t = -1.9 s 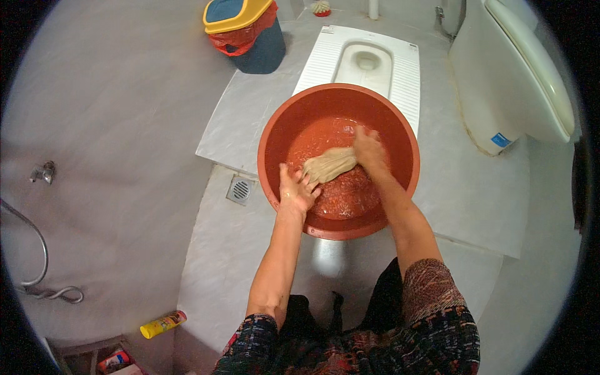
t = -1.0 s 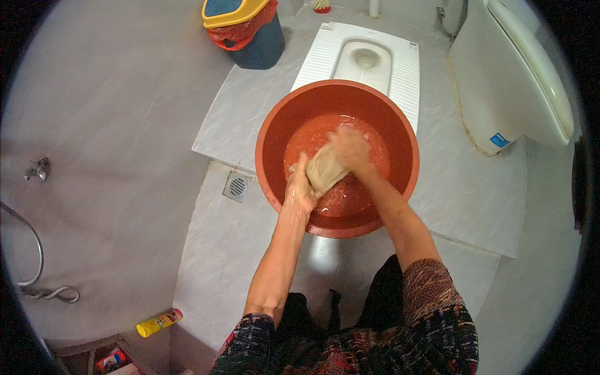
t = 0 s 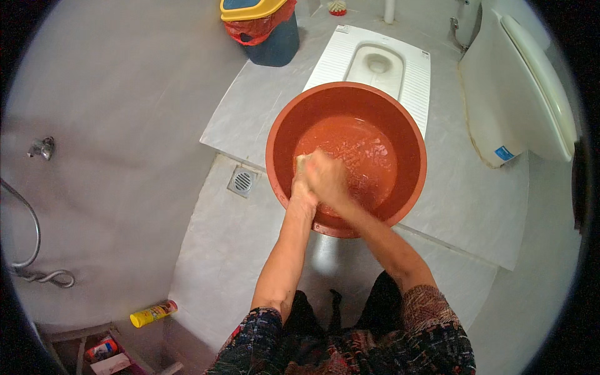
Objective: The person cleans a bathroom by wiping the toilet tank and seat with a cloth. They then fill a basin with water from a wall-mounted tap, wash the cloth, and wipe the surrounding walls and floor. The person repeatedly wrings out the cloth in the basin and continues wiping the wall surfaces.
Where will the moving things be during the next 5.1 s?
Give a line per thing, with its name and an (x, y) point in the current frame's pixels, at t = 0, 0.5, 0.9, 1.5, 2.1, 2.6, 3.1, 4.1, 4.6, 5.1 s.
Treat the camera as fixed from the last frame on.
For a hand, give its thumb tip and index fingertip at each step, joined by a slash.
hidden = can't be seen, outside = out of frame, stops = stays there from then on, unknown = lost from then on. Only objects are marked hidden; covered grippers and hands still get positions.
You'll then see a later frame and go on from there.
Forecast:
beige cloth: (302, 163) (351, 168) (319, 167) (332, 175) (338, 165) (349, 168) (331, 182) (347, 162) (356, 165) (340, 168)
left hand: (310, 156)/(322, 154) (295, 160)/(303, 173) (303, 161)/(316, 160) (315, 145)/(340, 152) (361, 174)/(359, 170) (343, 181)/(334, 174) (347, 188)/(355, 180) (355, 173)/(343, 174) (359, 176)/(347, 159) (335, 151)/(331, 148)
right hand: (307, 159)/(317, 161) (372, 151)/(383, 147) (296, 196)/(298, 188) (330, 159)/(326, 150) (320, 139)/(318, 136) (333, 142)/(336, 149) (326, 138)/(322, 144) (356, 138)/(348, 141) (364, 141)/(357, 137) (355, 185)/(351, 172)

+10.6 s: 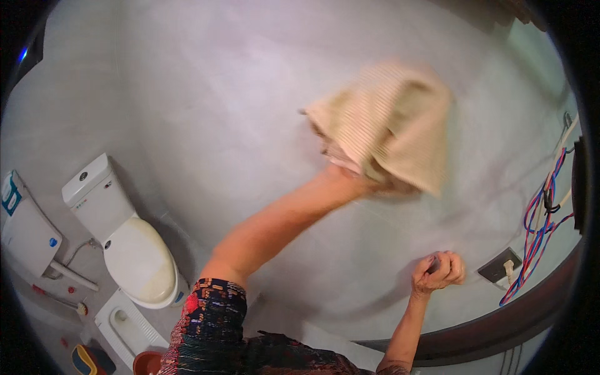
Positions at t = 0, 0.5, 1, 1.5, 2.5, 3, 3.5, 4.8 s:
beige cloth: (386, 129) (325, 138) (279, 111) (282, 163) (203, 173) (314, 247) (213, 195) (288, 125)
left hand: (385, 160)/(384, 126) (364, 173)/(352, 137) (303, 142)/(279, 103) (327, 183)/(322, 166) (222, 156)/(212, 154) (339, 255)/(333, 233) (235, 180)/(228, 175) (334, 133)/(314, 100)
right hand: (436, 256)/(441, 253) (436, 256)/(441, 252) (439, 257)/(446, 253) (438, 250)/(446, 246) (427, 237)/(431, 233) (428, 237)/(431, 231) (433, 243)/(437, 236) (416, 242)/(417, 238)

